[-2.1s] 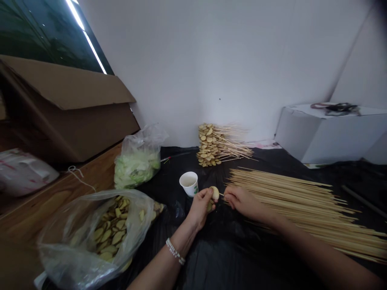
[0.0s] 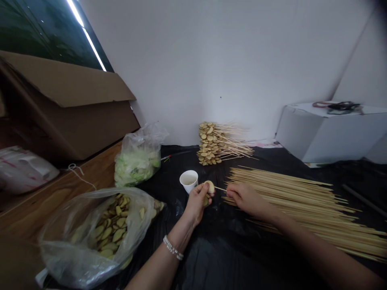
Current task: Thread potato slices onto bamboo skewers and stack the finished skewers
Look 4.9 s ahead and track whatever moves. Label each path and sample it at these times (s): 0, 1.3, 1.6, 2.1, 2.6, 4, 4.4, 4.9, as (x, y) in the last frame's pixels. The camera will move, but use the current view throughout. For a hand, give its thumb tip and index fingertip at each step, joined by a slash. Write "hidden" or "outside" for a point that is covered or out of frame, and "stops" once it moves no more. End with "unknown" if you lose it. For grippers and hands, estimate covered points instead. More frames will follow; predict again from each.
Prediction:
bamboo skewer: (227, 191) (224, 193) (224, 194) (224, 195) (231, 185) (231, 186) (234, 183) (243, 187)
large potato slice: (209, 187) (213, 189) (212, 189) (216, 192) (223, 179) (223, 180) (226, 178) (234, 185)
small potato slice: hidden hidden hidden hidden hidden (222, 193) (211, 186) (208, 185)
handful of potato slices: (206, 201) (211, 201) (210, 202) (210, 201) (209, 201) (214, 205) (207, 198) (204, 198)
left hand: (210, 183)/(213, 189) (213, 184)/(217, 192) (213, 185)/(216, 193) (220, 189)/(221, 197) (206, 184)/(216, 186) (220, 193)/(217, 189) (209, 186)/(208, 185) (207, 185)/(205, 185)
right hand: (229, 192)/(230, 201) (226, 194)/(227, 203) (227, 196)/(226, 205) (224, 196)/(223, 205) (224, 189)/(228, 193) (223, 189)/(226, 196) (231, 182)/(231, 187) (242, 186)/(242, 193)

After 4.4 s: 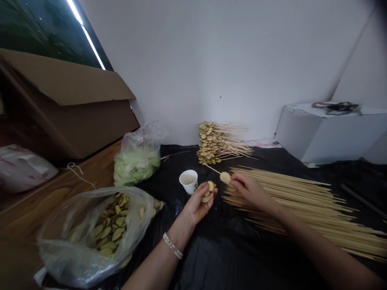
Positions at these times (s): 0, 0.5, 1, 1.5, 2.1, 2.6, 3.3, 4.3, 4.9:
bamboo skewer: (233, 182) (242, 186) (244, 187) (244, 187) (240, 187) (239, 188) stops
large potato slice: (225, 177) (234, 185) (236, 187) (236, 187) (233, 187) (231, 187) stops
right hand: (231, 182)/(231, 186) (241, 185)/(242, 192) (244, 187)/(247, 194) (244, 186)/(245, 193) (242, 187)/(246, 195) (240, 187)/(244, 195) (245, 194)/(249, 202) (238, 188)/(241, 196) (241, 191)/(246, 199)

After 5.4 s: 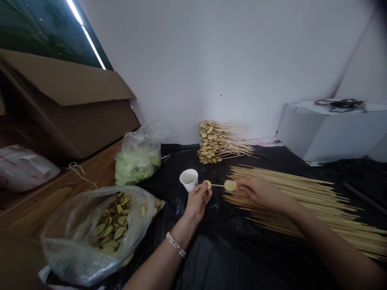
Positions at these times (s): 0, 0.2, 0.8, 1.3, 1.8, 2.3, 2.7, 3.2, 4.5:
bamboo skewer: (238, 186) (239, 188) (239, 187) (238, 186) (237, 185) (237, 187) (237, 187) (232, 191) (230, 189)
large potato slice: (230, 185) (231, 187) (231, 186) (230, 186) (228, 184) (228, 186) (229, 186) (224, 189) (222, 187)
right hand: (240, 187)/(242, 194) (241, 189)/(243, 197) (241, 189)/(243, 197) (239, 188)/(242, 196) (238, 185)/(239, 193) (237, 189)/(240, 196) (237, 189)/(238, 196) (233, 191)/(233, 198) (230, 191)/(231, 197)

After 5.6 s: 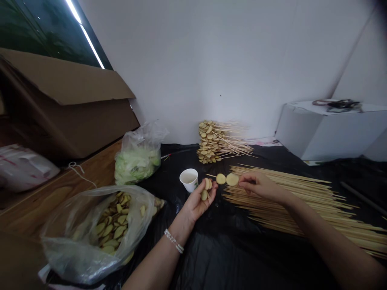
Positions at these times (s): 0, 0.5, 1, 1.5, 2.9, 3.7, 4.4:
large potato slice: (232, 180) (236, 181) (236, 181) (236, 184) (237, 186) (238, 186) (233, 187)
small potato slice: (221, 179) (224, 181) (225, 181) (225, 185) (226, 187) (226, 187) (222, 189)
right hand: (238, 185)/(242, 191) (242, 185)/(246, 191) (243, 185)/(247, 190) (244, 188)/(247, 193) (244, 190)/(249, 196) (245, 190)/(250, 196) (243, 191)/(246, 198)

